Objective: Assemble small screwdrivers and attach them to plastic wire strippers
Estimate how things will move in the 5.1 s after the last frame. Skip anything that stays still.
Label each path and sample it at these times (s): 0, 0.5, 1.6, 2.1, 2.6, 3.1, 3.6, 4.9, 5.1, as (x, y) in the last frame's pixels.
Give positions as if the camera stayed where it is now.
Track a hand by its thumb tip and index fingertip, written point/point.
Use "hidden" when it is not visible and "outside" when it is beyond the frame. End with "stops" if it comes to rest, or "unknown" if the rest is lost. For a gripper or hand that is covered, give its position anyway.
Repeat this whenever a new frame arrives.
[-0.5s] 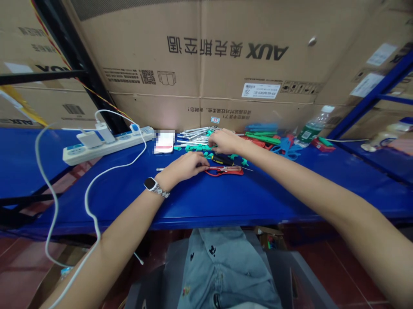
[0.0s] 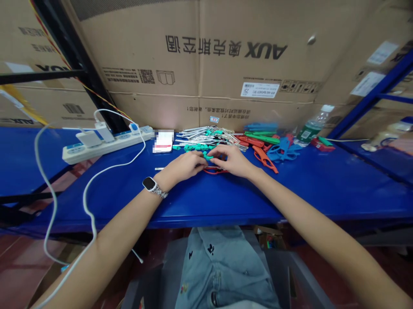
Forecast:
small teal plastic piece: (208, 157) (214, 157) (215, 164) (214, 165) (212, 169) stops
left hand: (204, 166)/(207, 169) (208, 163)/(212, 152) (212, 164)/(209, 166) (209, 164)/(213, 166) (207, 166)/(208, 169) (208, 167)/(210, 171) (210, 167)/(211, 169) (205, 169)/(209, 173) (201, 171)/(206, 174)
right hand: (211, 160)/(207, 159) (212, 162)/(210, 157) (216, 166)/(212, 165) (216, 161)/(215, 166) (223, 171)/(218, 170) (225, 174)/(220, 171) (226, 172)/(223, 171) (213, 171)/(213, 170) (214, 171)/(214, 171)

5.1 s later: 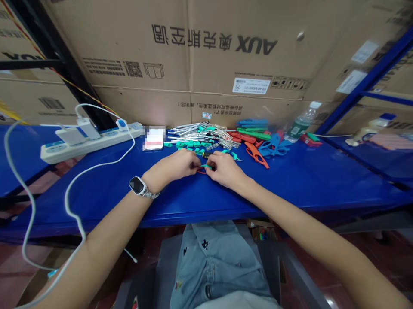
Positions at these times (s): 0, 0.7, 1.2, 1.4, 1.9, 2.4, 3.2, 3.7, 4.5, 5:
red plastic handle shell: (203, 171) (203, 169) (204, 169) (206, 169) (206, 170) (207, 169) (206, 169) (207, 168) (211, 167) (212, 168)
left hand: (194, 169)/(198, 171) (197, 160)/(199, 162) (197, 165)/(201, 163) (198, 166)/(202, 162) (200, 165)/(202, 163) (200, 165)/(203, 163) (200, 165)/(203, 162) (204, 164)/(203, 163) (204, 167)/(208, 170) (208, 164)/(208, 164)
right hand: (206, 168)/(207, 168) (208, 167)/(208, 166) (209, 166)/(208, 164) (209, 166)/(210, 165) (212, 162)/(210, 165) (212, 164)/(211, 165) (214, 164)/(208, 165) (215, 164)/(210, 165) (216, 162)/(213, 165) (216, 164)/(215, 165)

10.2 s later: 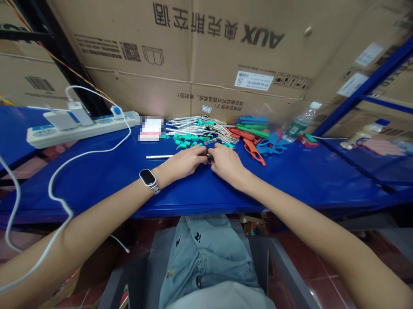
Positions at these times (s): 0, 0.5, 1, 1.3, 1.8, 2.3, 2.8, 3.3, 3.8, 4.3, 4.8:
left hand: (201, 160)/(206, 165) (202, 160)/(206, 166) (203, 160)/(207, 159) (201, 162)/(207, 155) (201, 159)/(207, 157) (198, 159)/(208, 156) (200, 159)/(201, 164) (200, 159)/(200, 161) (204, 160)/(204, 161) (197, 163)/(200, 167) (202, 166)/(205, 162)
right hand: (214, 157)/(209, 158) (213, 157)/(212, 159) (215, 161)/(210, 154) (218, 163)/(213, 155) (214, 161)/(212, 155) (210, 165)/(209, 160) stops

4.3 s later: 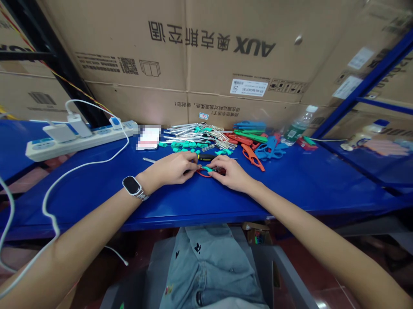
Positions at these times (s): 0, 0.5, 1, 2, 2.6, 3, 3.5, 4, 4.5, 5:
small teal plastic piece: (208, 169) (209, 168) (210, 168) (219, 168) (216, 168) (214, 168) (211, 167) (209, 167) hidden hidden
thin metal tube with white wire: (163, 164) (166, 160) (171, 159) (169, 162) (161, 167) (164, 170) (167, 165) (164, 162) (166, 164) (170, 163)
left hand: (195, 170)/(198, 174) (200, 173)/(203, 169) (201, 172)/(203, 175) (196, 173)/(198, 170) (197, 169)/(198, 167) (181, 170)/(183, 169) (187, 166)/(187, 166) (186, 166)/(186, 166) (188, 167)/(189, 166) (194, 167)/(196, 166)
right hand: (208, 172)/(206, 169) (210, 172)/(205, 168) (208, 169)/(205, 170) (209, 169)/(205, 169) (209, 169)/(205, 168) (206, 169)/(205, 168) (200, 166)/(199, 169) stops

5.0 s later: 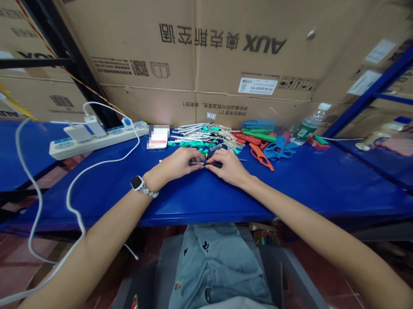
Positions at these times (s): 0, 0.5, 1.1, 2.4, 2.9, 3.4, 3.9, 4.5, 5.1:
right hand: (206, 166)/(207, 167) (204, 167)/(205, 167) (207, 166)/(205, 165) (207, 167)/(207, 169) (213, 175)/(207, 167) (208, 173)/(209, 169) stops

